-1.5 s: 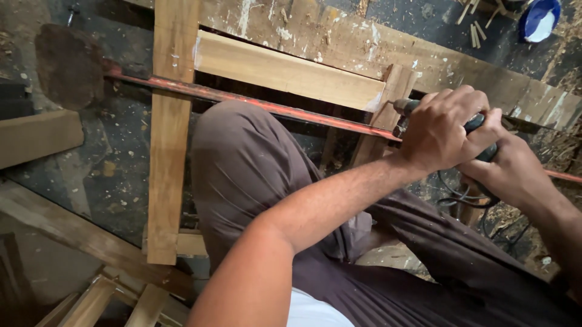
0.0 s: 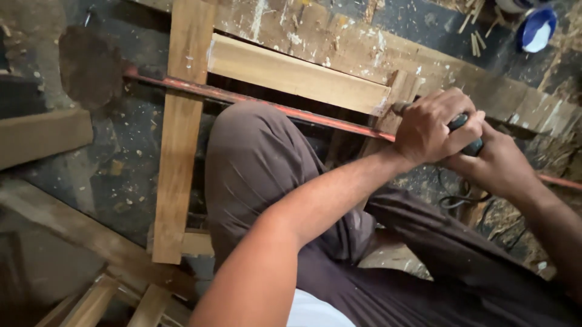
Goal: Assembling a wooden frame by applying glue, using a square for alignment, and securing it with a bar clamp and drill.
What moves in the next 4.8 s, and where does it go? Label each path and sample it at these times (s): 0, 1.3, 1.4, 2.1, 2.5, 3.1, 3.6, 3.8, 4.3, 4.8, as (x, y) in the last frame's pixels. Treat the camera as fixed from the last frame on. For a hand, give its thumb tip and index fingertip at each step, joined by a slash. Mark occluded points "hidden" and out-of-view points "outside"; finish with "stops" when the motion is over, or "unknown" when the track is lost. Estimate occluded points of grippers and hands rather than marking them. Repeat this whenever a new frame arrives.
dark teal corded electric drill: (452, 127) (463, 132) (464, 131) (461, 132) (481, 139) (459, 134) (473, 138) (513, 152) (504, 152) (496, 149)
left hand: (479, 118)/(467, 114) (496, 124)/(480, 121) (496, 124)/(479, 123) (489, 119)/(473, 124) (523, 131)/(499, 128) (487, 124)/(472, 126) (506, 127)/(490, 131) (563, 155)/(539, 145) (545, 159)/(532, 135) (534, 148)/(511, 143)
right hand: (446, 157)/(462, 128) (462, 169)/(469, 153) (462, 166)/(471, 149) (456, 168)/(461, 152) (482, 180)/(481, 170) (453, 168)/(465, 145) (467, 175)/(476, 154) (507, 195)/(511, 196) (500, 195)/(501, 184) (492, 187)/(495, 178)

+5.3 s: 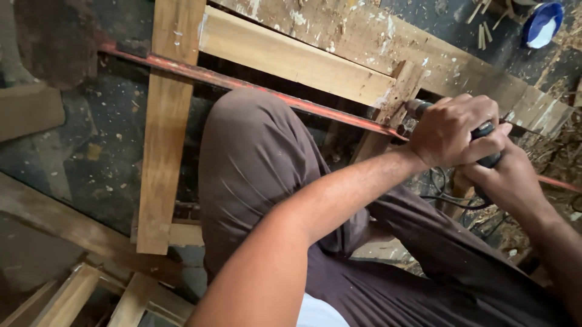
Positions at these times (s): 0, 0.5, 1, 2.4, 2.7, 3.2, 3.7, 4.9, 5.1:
dark teal corded electric drill: (471, 133) (481, 136) (466, 131) (459, 132) (506, 137) (291, 46) outside (136, 33) (136, 32)
left hand: (503, 132)/(484, 124) (513, 133)/(505, 126) (501, 125)/(491, 116) (489, 120)/(475, 117) (529, 164)/(548, 115) (267, 2)/outside outside outside outside
right hand: (464, 163)/(473, 151) (468, 172)/(466, 163) (464, 167)/(464, 159) (448, 165)/(455, 148) (477, 161)/(477, 147) (275, 88)/(290, 54) (122, 37)/outside (147, 65)/outside (147, 70)/outside

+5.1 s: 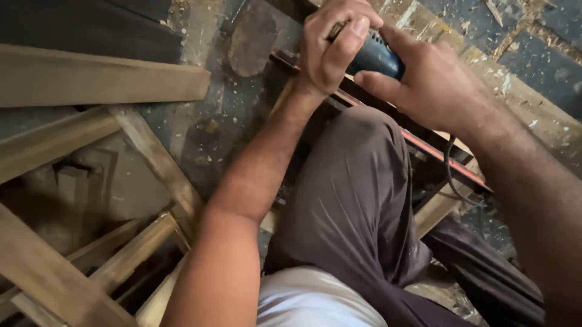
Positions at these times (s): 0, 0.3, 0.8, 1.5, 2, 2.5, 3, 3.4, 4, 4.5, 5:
dark teal corded electric drill: (371, 55) (363, 59) (363, 65) (373, 64) (379, 63) (375, 59) (371, 58) (368, 57) (363, 45) (358, 46) (355, 51)
left hand: (357, 23)/(371, 18) (356, 27)/(363, 9) (290, 136)/(274, 134) (300, 131)/(283, 126) (302, 129)/(287, 127) stops
right hand: (363, 82)/(385, 26) (360, 80)/(378, 28) (378, 99)/(382, 56) (380, 98)/(390, 73) (388, 100)/(398, 78) (384, 92)/(396, 59) (378, 89)/(391, 64) (379, 95)/(386, 67) (377, 81)/(385, 54) (375, 80)/(382, 45) (369, 83)/(378, 26)

